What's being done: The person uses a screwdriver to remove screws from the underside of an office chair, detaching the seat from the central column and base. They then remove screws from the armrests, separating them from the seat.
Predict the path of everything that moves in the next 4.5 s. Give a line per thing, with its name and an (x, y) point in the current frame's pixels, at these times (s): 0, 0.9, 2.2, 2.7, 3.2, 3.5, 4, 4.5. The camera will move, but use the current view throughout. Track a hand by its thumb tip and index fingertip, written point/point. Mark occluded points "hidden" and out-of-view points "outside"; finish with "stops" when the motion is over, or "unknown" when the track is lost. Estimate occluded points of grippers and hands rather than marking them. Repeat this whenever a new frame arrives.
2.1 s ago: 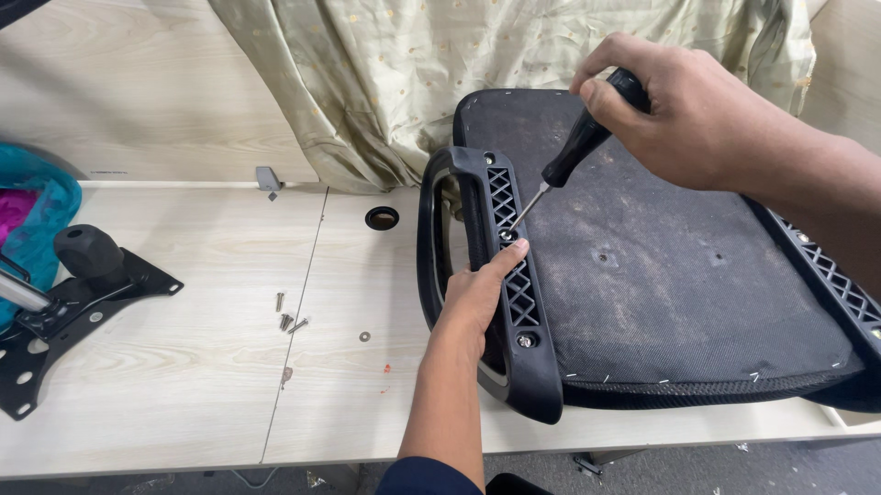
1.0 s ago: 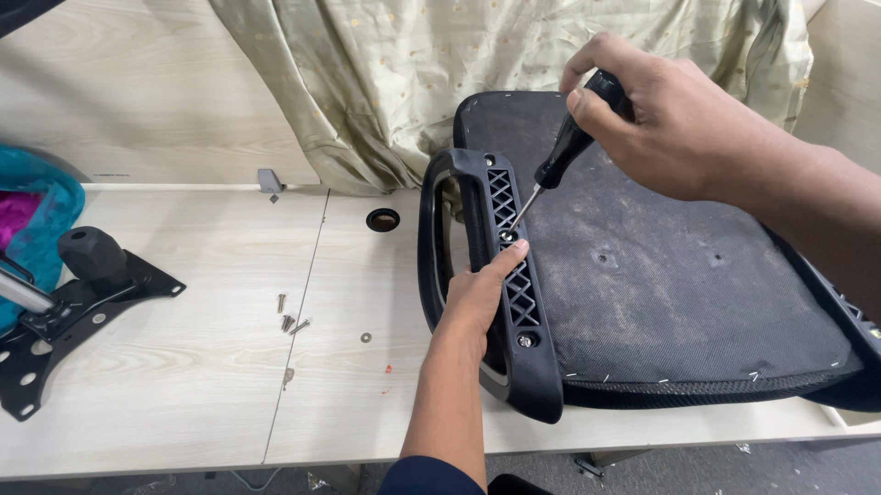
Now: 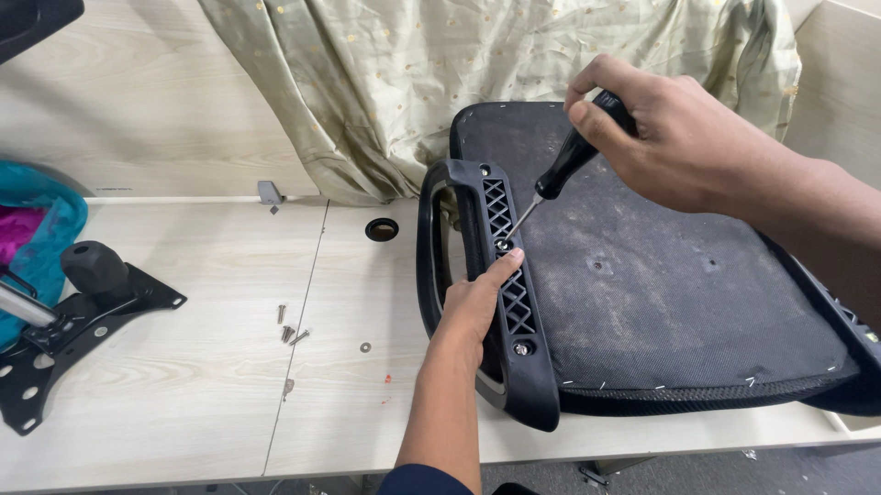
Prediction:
black-handled screwdriver: (560, 172) (563, 174) (563, 191) (565, 184) (569, 182) (565, 185) (569, 183) (596, 188)
left hand: (517, 256)/(502, 280) (519, 257)/(494, 282) (520, 256)/(490, 284) (518, 255)/(493, 281) (516, 256)/(491, 281) (518, 257)/(490, 280) (518, 256)/(494, 277) (521, 254)/(475, 269)
right hand: (574, 114)/(576, 101) (588, 123)/(592, 109) (585, 147)/(599, 126) (591, 138)/(594, 120) (595, 138)/(614, 132) (585, 147)/(586, 110) (600, 146)/(604, 131) (642, 143)/(656, 139)

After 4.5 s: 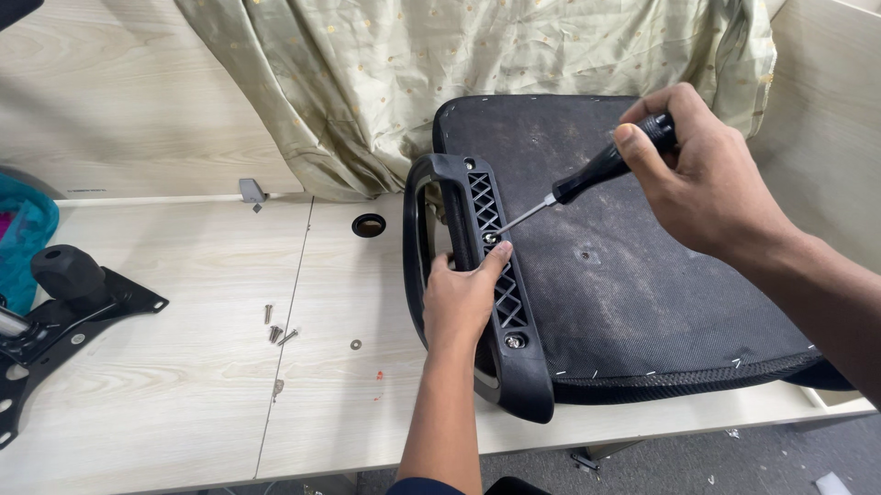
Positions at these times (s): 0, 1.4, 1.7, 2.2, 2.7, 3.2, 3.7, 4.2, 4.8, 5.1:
black-handled screwdriver: (581, 180) (608, 214) (607, 215) (600, 219) stops
left hand: (509, 247)/(463, 264) (500, 246)/(485, 242) (502, 247)/(490, 230) (501, 241)/(494, 235) (479, 224)/(480, 224) (497, 227)/(491, 209) (500, 231)/(488, 235) (506, 231)/(486, 235) (504, 235)/(478, 241) (501, 232)/(495, 236)
right hand: (625, 135)/(638, 130) (668, 181)/(652, 204) (665, 181)/(652, 206) (658, 187)/(646, 210) stops

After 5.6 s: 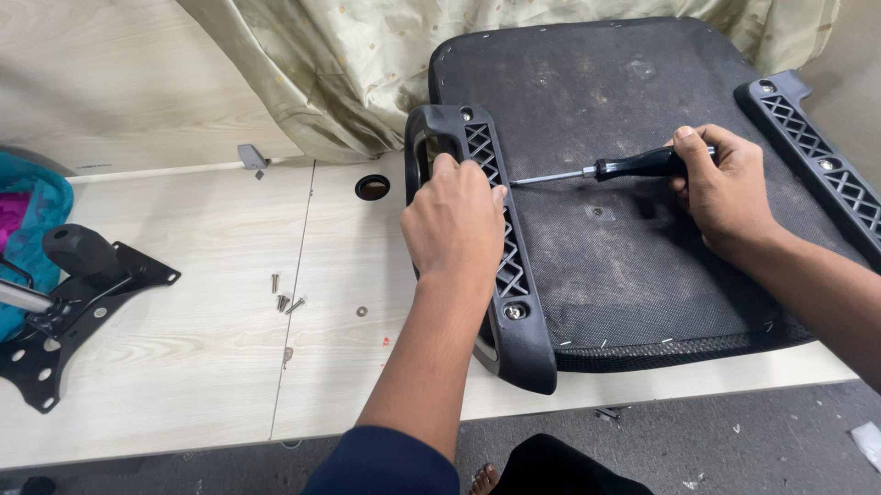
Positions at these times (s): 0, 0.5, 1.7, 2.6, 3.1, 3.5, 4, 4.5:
left hand: (503, 195)/(472, 209) (500, 192)/(471, 200) (497, 191)/(478, 206) (504, 190)/(473, 200) (503, 193)/(474, 203) (503, 189)/(482, 201) (498, 189)/(487, 199) (500, 188)/(490, 196)

